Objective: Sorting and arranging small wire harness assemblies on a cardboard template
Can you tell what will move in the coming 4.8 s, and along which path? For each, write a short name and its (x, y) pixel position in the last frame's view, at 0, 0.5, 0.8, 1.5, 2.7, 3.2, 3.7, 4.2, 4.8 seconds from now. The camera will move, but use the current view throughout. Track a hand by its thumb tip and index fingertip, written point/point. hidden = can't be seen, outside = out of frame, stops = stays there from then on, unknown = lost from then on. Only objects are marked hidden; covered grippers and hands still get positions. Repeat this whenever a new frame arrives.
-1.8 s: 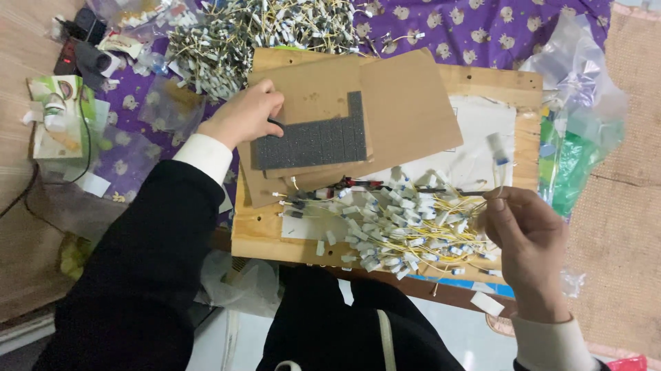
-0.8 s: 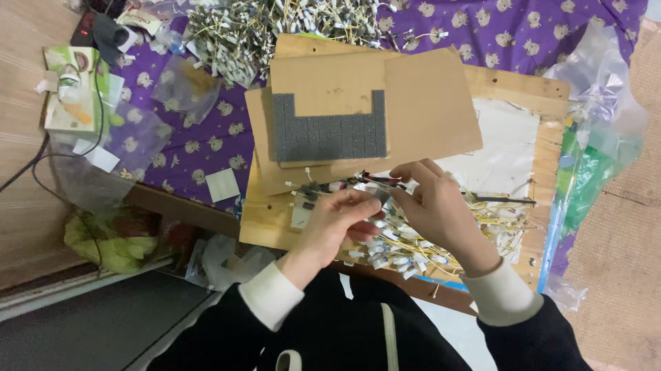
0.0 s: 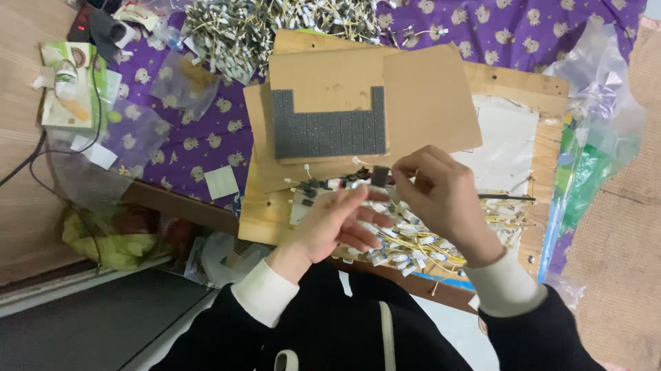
yellow wire harness with white connectors: (382, 175) (389, 193) (391, 200) (326, 211) hidden hidden hidden hidden hidden
gray foam strip: (380, 176) (386, 193) (391, 199) (314, 195) hidden hidden hidden hidden hidden
yellow wire harness with white connectors: hidden hidden hidden hidden (375, 176) (383, 177) (380, 177) (380, 189) (378, 201)
gray foam strip: (288, 101) (288, 101) (288, 101) (288, 101) (294, 102) (379, 192) (376, 182) (376, 192) (375, 205)
left hand: (365, 184)/(386, 201) (390, 207)/(385, 163) (371, 185)/(385, 154) (321, 196)/(327, 181) (298, 114)/(287, 106) (378, 199)/(373, 199) (383, 181)/(371, 188) (356, 171)/(388, 181) (366, 201)/(374, 157)
right hand: (395, 175)/(396, 172) (401, 196)/(400, 196) (406, 209)/(405, 210) (450, 204)/(452, 200) (383, 186)/(382, 181) (394, 189)/(390, 177) (397, 185)/(391, 172) (397, 192)/(393, 193) (393, 212)/(391, 206)

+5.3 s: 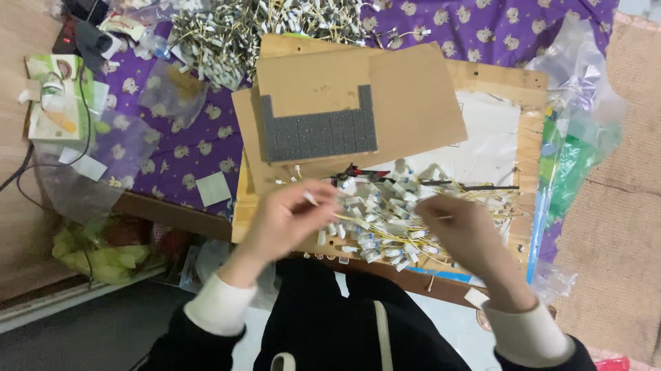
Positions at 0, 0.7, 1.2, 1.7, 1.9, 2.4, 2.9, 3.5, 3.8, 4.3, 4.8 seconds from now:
yellow wire harness with white connectors: hidden (467, 208) (373, 171) (375, 173) (374, 173) (374, 173) (375, 172) (389, 189) (387, 201) (316, 195) (315, 181)
gray foam strip: (266, 107) (267, 105) (258, 110) (330, 173) (370, 188) (369, 184) (377, 165) (386, 188) (385, 201) (313, 187) (312, 169)
left hand: (335, 211)/(341, 192) (272, 124)/(279, 89) (271, 124)/(253, 106) (323, 177)/(325, 164) (366, 198)/(365, 193) (370, 180)/(365, 185) (344, 164)/(377, 175) (363, 174)/(379, 168) (389, 217)/(387, 156) (307, 191)/(309, 180) (282, 134)/(276, 99)
right hand: (419, 215)/(412, 209) (483, 208)/(466, 206) (392, 177)/(384, 167) (382, 188)/(375, 155) (387, 183)/(376, 160) (390, 182)/(377, 160) (393, 177)/(390, 174) (406, 200)/(401, 198) (400, 209)/(393, 213) (495, 207)/(486, 226) (504, 195)/(504, 189)

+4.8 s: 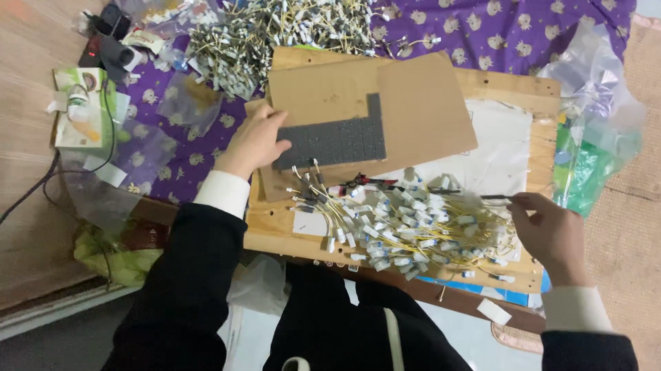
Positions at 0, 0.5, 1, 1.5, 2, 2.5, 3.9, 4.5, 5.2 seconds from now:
yellow wire harness with white connectors: (502, 205) (543, 213) (379, 181) (373, 179) (376, 178) (373, 178) (379, 191) stops
gray foam strip: (281, 138) (279, 144) (281, 132) (308, 155) (312, 165) (354, 190) (376, 192) (383, 193) (378, 192)
yellow wire harness with white connectors: hidden (570, 157) (382, 180) (376, 178) (380, 177) (377, 175) (416, 164) (412, 176) (401, 187)
left hand: (292, 146)/(286, 112) (285, 159)/(276, 146) (282, 136)/(271, 131) (303, 161)/(302, 151) (312, 174)/(309, 161) (353, 203)/(354, 196) (357, 166)/(384, 170) (356, 169)/(385, 185) (359, 181)/(370, 154)
right hand: (514, 206)/(514, 200) (548, 178)/(544, 171) (371, 188)/(373, 180) (376, 190)/(373, 182) (377, 181)/(377, 179) (384, 191)/(383, 181) (396, 193)/(399, 185) (400, 208)/(402, 201) (397, 207)/(398, 200)

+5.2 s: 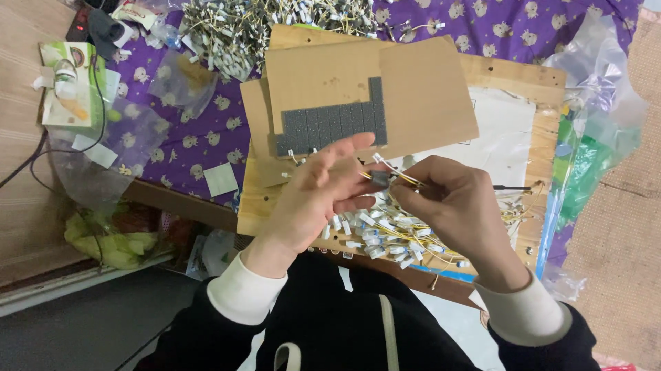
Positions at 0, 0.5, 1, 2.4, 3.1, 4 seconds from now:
yellow wire harness with white connectors: (380, 179) (311, 211) hidden (285, 190) stops
gray foam strip: (380, 179) (302, 207) hidden (278, 186) stops
yellow wire harness with white connectors: (403, 175) (416, 161) (360, 165) (380, 168) (378, 173) (381, 187)
gray foam strip: (281, 145) (281, 145) (281, 145) (375, 179) (375, 173) (381, 186)
left hand: (361, 167)/(373, 139) (311, 214)/(315, 191) (273, 176)/(271, 149) (373, 187)/(369, 185) (376, 183)/(383, 203) (363, 172)/(369, 140)
right hand: (398, 195)/(399, 189) (408, 170)/(394, 172) (371, 174)/(359, 165) (392, 175)/(382, 165) (389, 173)/(388, 167) (400, 196)/(394, 194)

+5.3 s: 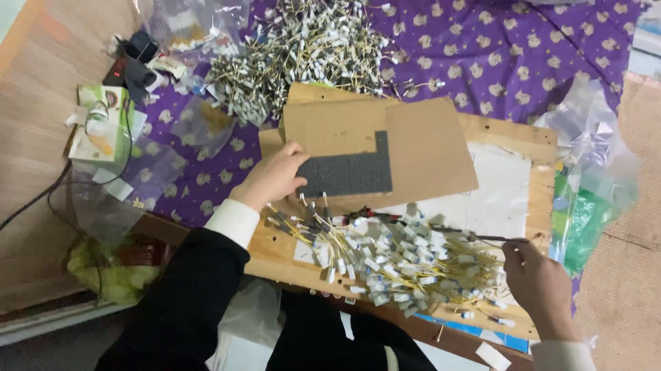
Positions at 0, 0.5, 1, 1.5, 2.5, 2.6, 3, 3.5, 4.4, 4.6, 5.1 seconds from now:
yellow wire harness with white connectors: (501, 245) (497, 210) (380, 214) (383, 213) (385, 232) (391, 236) (387, 236) (331, 251) hidden hidden hidden
gray foam strip: (302, 167) (299, 171) (292, 154) (379, 224) (385, 234) (388, 241) (390, 237) (328, 250) hidden hidden hidden
yellow wire harness with white connectors: hidden hidden hidden hidden hidden hidden hidden hidden (480, 244) (502, 260) (381, 211)
gray foam strip: (304, 189) (304, 189) (304, 189) (304, 189) (304, 189) (304, 189) (304, 189) (304, 189) (303, 190) (302, 190) (293, 156)
left hand: (306, 184)/(310, 155) (307, 186)/(290, 169) (292, 164)/(277, 155) (378, 234)/(374, 230) (361, 211)/(387, 223) (385, 244)/(393, 224) (355, 212)/(375, 193) (333, 253)/(338, 236) (296, 194)/(309, 179) (315, 191)/(284, 197) (291, 165)/(279, 156)
right hand: (508, 251)/(507, 248) (500, 229)/(504, 213) (389, 215)/(383, 215) (394, 226)/(388, 215) (408, 235)/(401, 236) (409, 234)/(403, 235) (408, 245)/(405, 246) (422, 266)/(415, 266) (489, 250)/(482, 244) (535, 254)/(510, 246) (408, 218)/(399, 212)

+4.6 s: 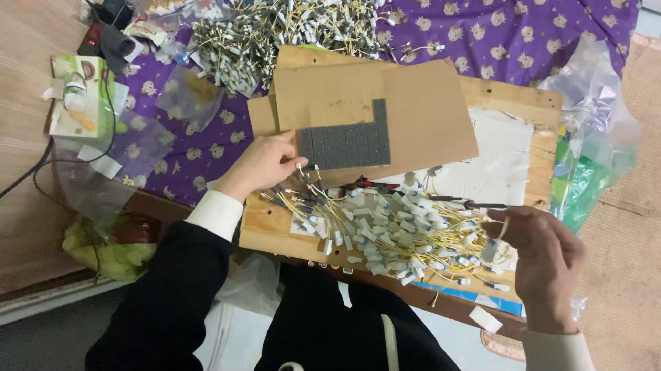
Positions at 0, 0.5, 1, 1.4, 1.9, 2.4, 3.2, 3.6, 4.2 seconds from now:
yellow wire harness with white connectors: (501, 227) (377, 180) (382, 184) (381, 185) (380, 184) (382, 196) (305, 220) (291, 200) hidden
gray foam strip: (293, 161) (282, 122) (368, 197) (377, 192) (382, 186) (385, 197) (294, 213) (278, 186) hidden
left hand: (308, 162)/(275, 168) (281, 133)/(267, 123) (363, 211)/(362, 203) (375, 203)/(370, 198) (365, 192)/(386, 206) (393, 208)/(385, 176) (302, 217)/(305, 210) (293, 188)/(281, 164) (305, 154)/(299, 143)
right hand: (536, 219)/(510, 213) (405, 187)/(395, 181) (393, 195)/(386, 183) (394, 196)/(386, 184) (400, 186)/(396, 182) (401, 205)/(397, 207) (459, 211)/(455, 224) (436, 240)/(436, 244) (457, 222)/(503, 158)

